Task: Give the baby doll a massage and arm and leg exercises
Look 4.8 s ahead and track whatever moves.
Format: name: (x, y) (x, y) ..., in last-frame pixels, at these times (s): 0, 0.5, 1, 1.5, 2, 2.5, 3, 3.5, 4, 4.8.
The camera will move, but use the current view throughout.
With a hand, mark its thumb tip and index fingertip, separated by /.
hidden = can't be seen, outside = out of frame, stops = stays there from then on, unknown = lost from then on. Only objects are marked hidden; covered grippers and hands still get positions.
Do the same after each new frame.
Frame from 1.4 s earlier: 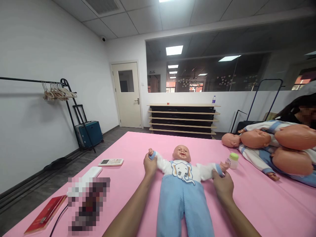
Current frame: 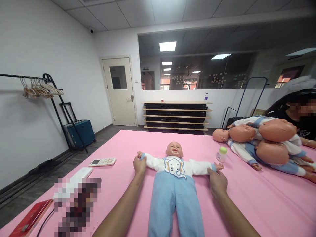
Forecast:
left hand: (147, 156)/(143, 156) (171, 160)/(173, 154) (168, 160)/(168, 152) (149, 152)/(145, 149) (161, 149)/(159, 150) (163, 149)/(159, 151) (155, 156)/(152, 144) (151, 183)/(151, 176) (151, 185)/(150, 176) (163, 149)/(157, 144)

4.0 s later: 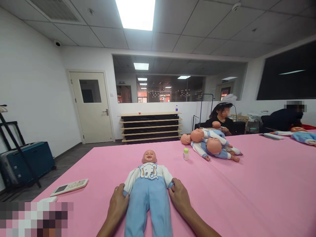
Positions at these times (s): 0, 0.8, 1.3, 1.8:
left hand: (126, 192)/(125, 184) (138, 158)/(133, 154) (142, 159)/(137, 161) (129, 162)/(125, 158)
right hand: (172, 187)/(172, 182) (164, 157)/(167, 152) (162, 156)/(165, 159) unknown

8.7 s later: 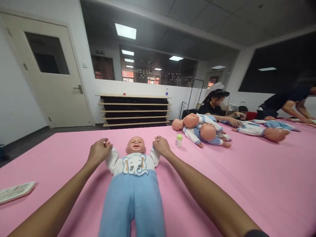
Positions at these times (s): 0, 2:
left hand: (112, 145)/(109, 140) (84, 207)/(80, 191)
right hand: (154, 141)/(156, 141) (173, 166)/(175, 165)

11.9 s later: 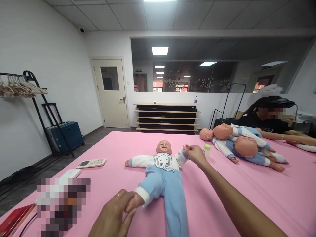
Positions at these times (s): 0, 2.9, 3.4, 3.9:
left hand: (135, 205)/(136, 200) (134, 166)/(134, 163) (130, 166)/(129, 165) (138, 155)/(136, 153)

